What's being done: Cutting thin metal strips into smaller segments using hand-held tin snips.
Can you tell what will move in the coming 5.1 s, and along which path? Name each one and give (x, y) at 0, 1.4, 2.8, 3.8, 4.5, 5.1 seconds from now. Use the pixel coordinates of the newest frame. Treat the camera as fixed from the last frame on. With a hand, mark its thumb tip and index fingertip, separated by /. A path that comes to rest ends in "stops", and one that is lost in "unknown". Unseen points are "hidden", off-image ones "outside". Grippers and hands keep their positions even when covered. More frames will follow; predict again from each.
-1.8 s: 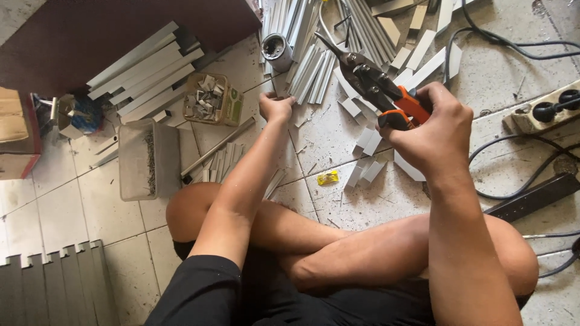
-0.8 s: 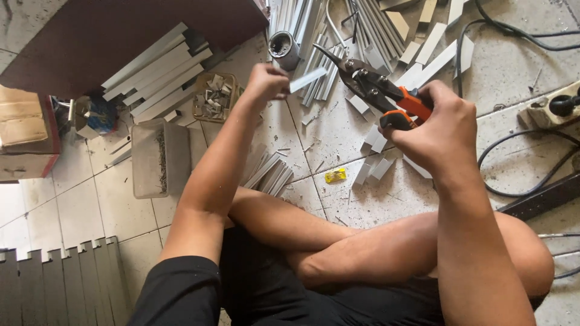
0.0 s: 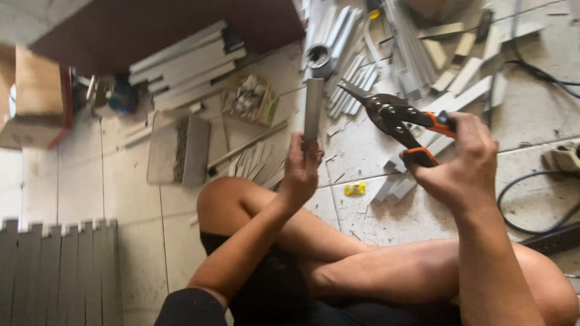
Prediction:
tin snips with orange and black handles: (410, 125) (444, 108) (426, 110) (391, 132) (395, 137) (434, 115)
short aluminium strip: (313, 116) (269, 169) hidden hidden hidden hidden
short aluminium strip: hidden hidden (337, 109) (319, 134) (316, 137) hidden
left hand: (315, 141)/(318, 146) (257, 174)/(247, 178) (329, 136)/(329, 126) (315, 168)/(314, 156) (309, 165)/(310, 151) (259, 163)/(261, 156)
right hand: (410, 153)/(444, 120) (435, 135)/(466, 129) (432, 146)/(457, 121) (391, 158)/(422, 128) (400, 154)/(421, 141) (435, 146)/(461, 133)

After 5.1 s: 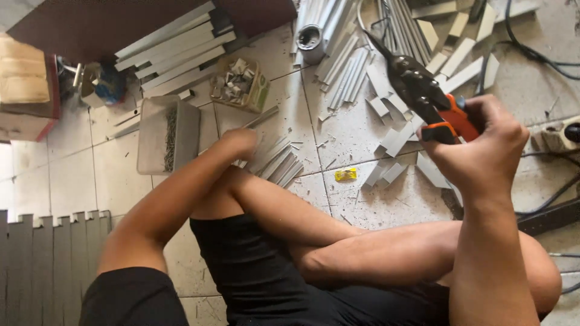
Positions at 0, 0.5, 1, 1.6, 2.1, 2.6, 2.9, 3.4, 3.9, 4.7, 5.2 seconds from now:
tin snips with orange and black handles: (428, 98) (430, 100) (421, 100) (420, 103) (399, 114) (376, 128) (376, 129) (366, 129) (367, 131) (427, 90) (440, 84)
short aluminium strip: hidden hidden hidden (335, 94) (324, 104) (284, 129) (284, 135) (282, 137) (278, 137) hidden hidden
short aluminium strip: hidden hidden hidden hidden hidden hidden hidden hidden hidden (360, 75) (372, 71)
left hand: (253, 151)/(255, 144) (343, 106)/(349, 54) (334, 110)/(345, 56) (336, 94)/(330, 70) (317, 98)/(323, 92) (287, 114)/(289, 122) (278, 112)/(298, 121) (273, 115)/(302, 133) (269, 116)/(302, 134) (313, 112)/(306, 107) (358, 95)/(352, 84)
right hand: (428, 130)/(454, 116) (429, 133)/(458, 111) (421, 131)/(451, 114) (418, 137)/(447, 117) (407, 144)/(434, 105) (383, 151)/(406, 114) (381, 151)/(404, 115) (375, 149)/(398, 118) (378, 152)/(391, 123) (428, 119)/(454, 100) (442, 118)/(470, 95)

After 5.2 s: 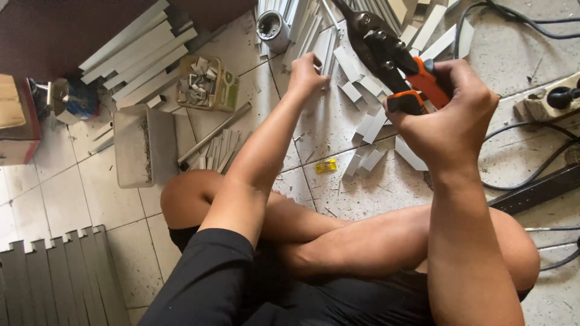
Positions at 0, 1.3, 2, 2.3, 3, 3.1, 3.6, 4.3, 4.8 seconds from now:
tin snips with orange and black handles: (391, 63) (343, 106) (323, 114) (319, 114) (317, 116) (316, 116) (315, 117) (339, 114) (382, 86)
short aluminium strip: (323, 56) (201, 114) (123, 136) (134, 135) (152, 135) (152, 136) (166, 135) (185, 129) (225, 147)
left hand: (327, 79)/(320, 67) (286, 115)/(282, 96) (232, 114)/(248, 131) (233, 115)/(249, 136) (234, 115)/(249, 141) (234, 115)/(244, 142) (232, 118)/(247, 144) (233, 117)/(249, 140) (258, 144)/(262, 141)
right hand: (398, 100)/(424, 71) (360, 134)/(378, 94) (333, 134)/(354, 102) (327, 138)/(351, 102) (326, 139)/(345, 108) (324, 139)/(344, 109) (327, 138)/(342, 109) (350, 129)/(361, 113) (372, 120)/(407, 95)

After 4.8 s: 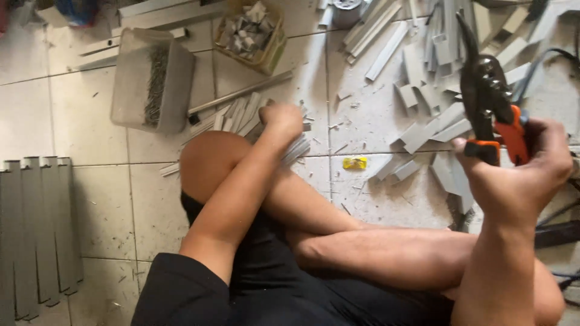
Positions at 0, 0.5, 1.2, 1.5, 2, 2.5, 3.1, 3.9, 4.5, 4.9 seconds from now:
tin snips with orange and black handles: (489, 107) (486, 101) (429, 124) (408, 143) (399, 149) (401, 153) (472, 115) (492, 119) (521, 117) (533, 106)
short aluminium strip: (302, 119) (292, 132) (292, 132) (292, 132) (292, 132) (292, 132) (292, 132) hidden hidden hidden
short aluminium strip: (387, 51) (387, 51) (335, 130) (327, 130) (319, 141) (316, 148) hidden hidden hidden hidden
left hand: (294, 121)/(296, 118) (388, 66)/(380, 54) (343, 122)/(348, 106) (334, 128)/(342, 148) (323, 138)/(324, 158) (319, 145)/(308, 160) (290, 132)/(290, 121) (298, 129)/(291, 121) (385, 32)/(392, 5) outside
right hand: (461, 137)/(515, 124) (459, 134)/(509, 113) (414, 151)/(470, 123) (406, 164)/(458, 130) (402, 171)/(440, 132) (406, 175)/(437, 137) (449, 144)/(498, 133) (460, 156)/(524, 136) (485, 152)/(544, 129) (490, 136)/(544, 114)

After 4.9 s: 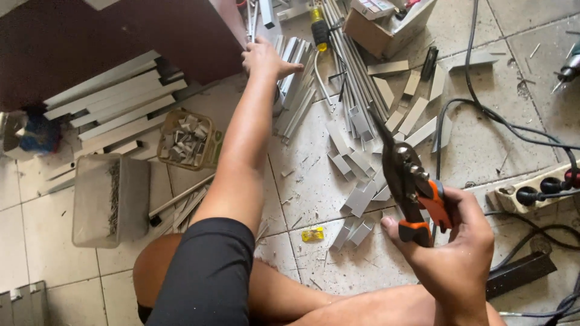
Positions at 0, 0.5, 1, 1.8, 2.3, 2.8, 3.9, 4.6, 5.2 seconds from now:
tin snips with orange and black handles: (412, 186) (412, 178) (413, 176) (416, 173) (419, 176) (416, 175) (403, 184) (398, 173) (394, 175)
bundle of short aluminium strips: (290, 62) (291, 60) (286, 45) (283, 43) (313, 89) (304, 87) (316, 157) stops
small bunch of aluminium strips: hidden hidden hidden (283, 93) (283, 93) (283, 93) (283, 93) (286, 79) (283, 78)
left hand: (306, 67)/(256, 41) (307, 76)/(281, 61) (285, 62)/(277, 44) (291, 30)/(286, 32) (324, 92)/(296, 66) (323, 91)/(311, 82) (328, 148)/(297, 125) (294, 94)/(281, 74) (283, 83)/(278, 61)
right hand: (386, 219)/(425, 190) (383, 219)/(425, 189) (384, 220)/(425, 189) (384, 218)/(427, 190) (386, 221)/(428, 192) (385, 221)/(427, 192) (379, 230)/(423, 203) (378, 217)/(417, 184) (375, 221)/(417, 190)

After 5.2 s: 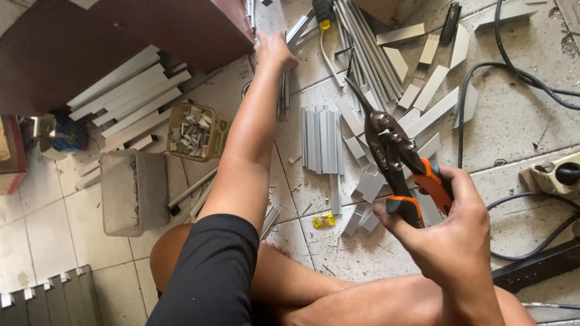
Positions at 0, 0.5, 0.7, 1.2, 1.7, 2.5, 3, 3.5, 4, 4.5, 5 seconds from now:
tin snips with orange and black handles: (399, 158) (395, 160) (394, 157) (394, 158) (391, 162) (388, 163) (381, 159) (378, 157) (389, 160) (434, 162) (406, 161)
small bunch of aluminium strips: (286, 59) (286, 56) (281, 49) (291, 64) (290, 59) (286, 41) (289, 38) (286, 35) (281, 65) (309, 122) (304, 127)
left hand: (288, 65)/(281, 41) (295, 55)/(282, 44) (284, 33)/(271, 30) (308, 67)/(282, 54) (304, 65)/(281, 53) (293, 30)/(272, 27) (295, 45)/(283, 36) (284, 43)/(278, 32) (298, 42)/(282, 38) (319, 117)/(297, 110) (298, 176)/(285, 169)
right hand: (377, 210)/(426, 174) (376, 210)/(423, 173) (376, 211)/(422, 174) (377, 212)/(423, 176) (380, 215)/(424, 176) (380, 216)/(422, 177) (376, 213)/(414, 172) (376, 213)/(413, 172) (374, 213)/(418, 175) (405, 200)/(433, 185) (385, 193)/(411, 177)

